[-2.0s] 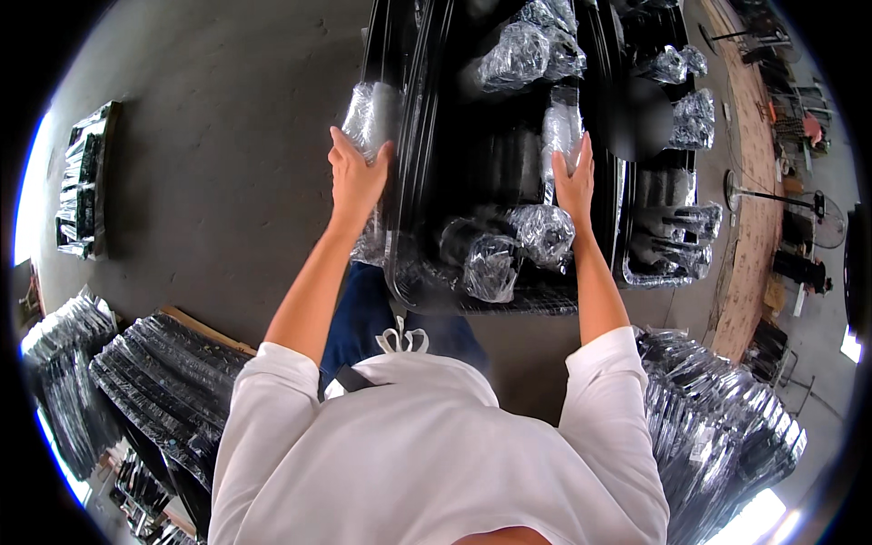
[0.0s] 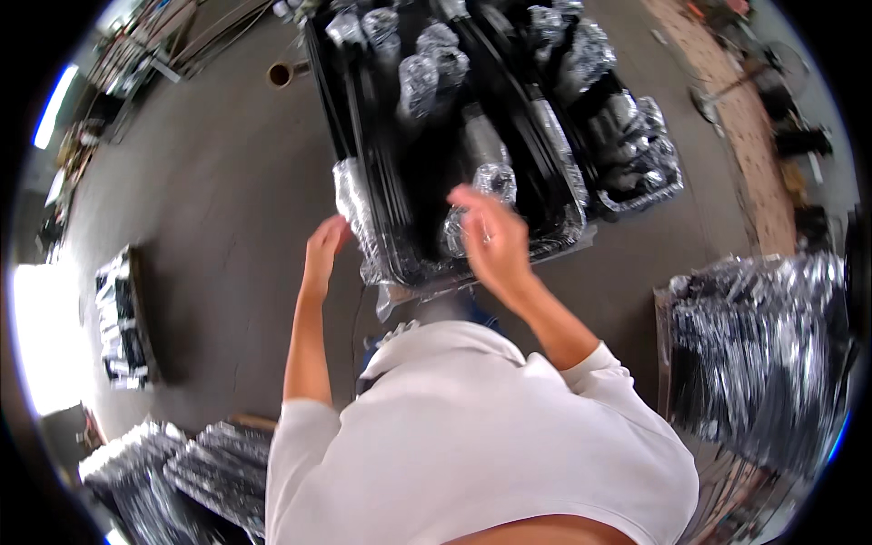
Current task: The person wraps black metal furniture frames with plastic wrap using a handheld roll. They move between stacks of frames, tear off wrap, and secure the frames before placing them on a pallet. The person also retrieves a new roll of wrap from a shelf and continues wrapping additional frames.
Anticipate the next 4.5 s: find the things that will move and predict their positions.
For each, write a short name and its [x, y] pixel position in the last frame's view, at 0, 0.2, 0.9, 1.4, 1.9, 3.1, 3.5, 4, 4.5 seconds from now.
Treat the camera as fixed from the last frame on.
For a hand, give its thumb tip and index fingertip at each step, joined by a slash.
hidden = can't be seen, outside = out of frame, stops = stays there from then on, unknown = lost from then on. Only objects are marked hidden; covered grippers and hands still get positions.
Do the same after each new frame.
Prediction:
left hand: [338, 233]/[343, 223] [305, 321]/[314, 310] [223, 247]/[231, 243] [107, 231]/[110, 226] [94, 229]/[98, 227] [74, 225]/[76, 226] [59, 259]/[60, 259] unknown
right hand: [462, 219]/[452, 200] [383, 274]/[378, 253] [170, 233]/[168, 233] [102, 242]/[100, 246] [139, 162]/[140, 165] [77, 194]/[78, 195] [50, 240]/[49, 243] unknown

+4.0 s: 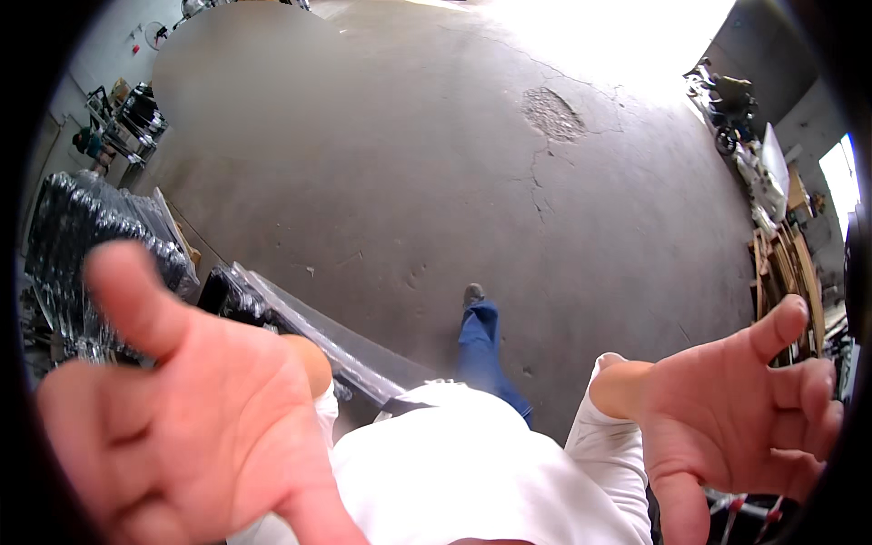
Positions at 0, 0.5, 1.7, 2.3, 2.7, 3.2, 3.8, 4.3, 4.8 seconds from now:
left hand: [372, 490]/[251, 529] outside [342, 36]/[340, 40] [343, 5]/[344, 7] [322, 19]/[322, 21] outside outside outside outside

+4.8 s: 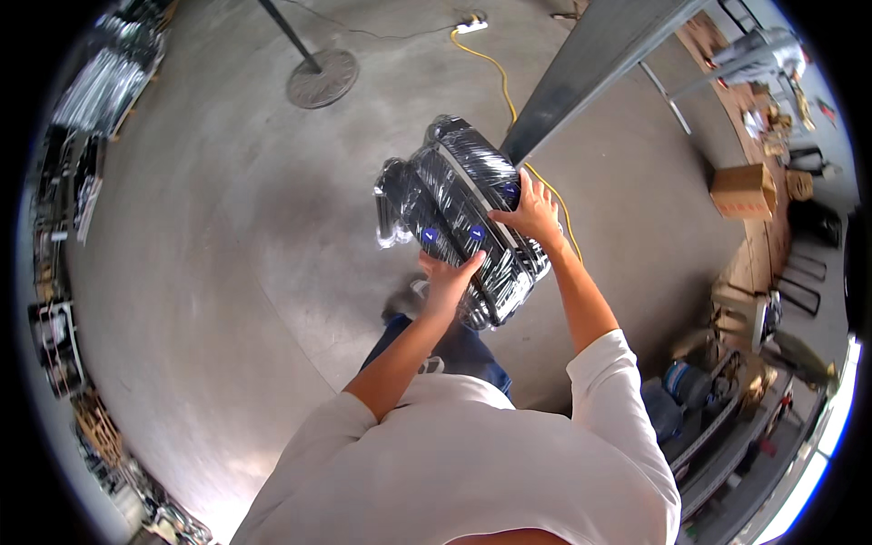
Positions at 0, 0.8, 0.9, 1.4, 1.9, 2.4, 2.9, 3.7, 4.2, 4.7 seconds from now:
wrapped bundle of black U-shaped frames with blue stickers: [466, 221] [458, 242] [457, 242] [407, 252] [279, 270] [130, 271] [71, 253] [55, 264] [47, 275] [47, 271]
left hand: [482, 252]/[434, 249] [409, 268]/[432, 258] [404, 267]/[428, 253] [352, 296]/[374, 287] [207, 329]/[223, 313] [88, 320]/[99, 303] [52, 300]/[54, 288] [42, 287]/[43, 280] [36, 290]/[37, 285] [37, 280]/[39, 275]
right hand: [491, 220]/[525, 172] [505, 187]/[481, 208] [505, 184]/[478, 207] [409, 251]/[398, 241] [226, 248]/[232, 248] [81, 237]/[86, 248] [44, 231]/[47, 243] [41, 248]/[42, 253] [37, 263]/[38, 263] [38, 260]/[38, 261]

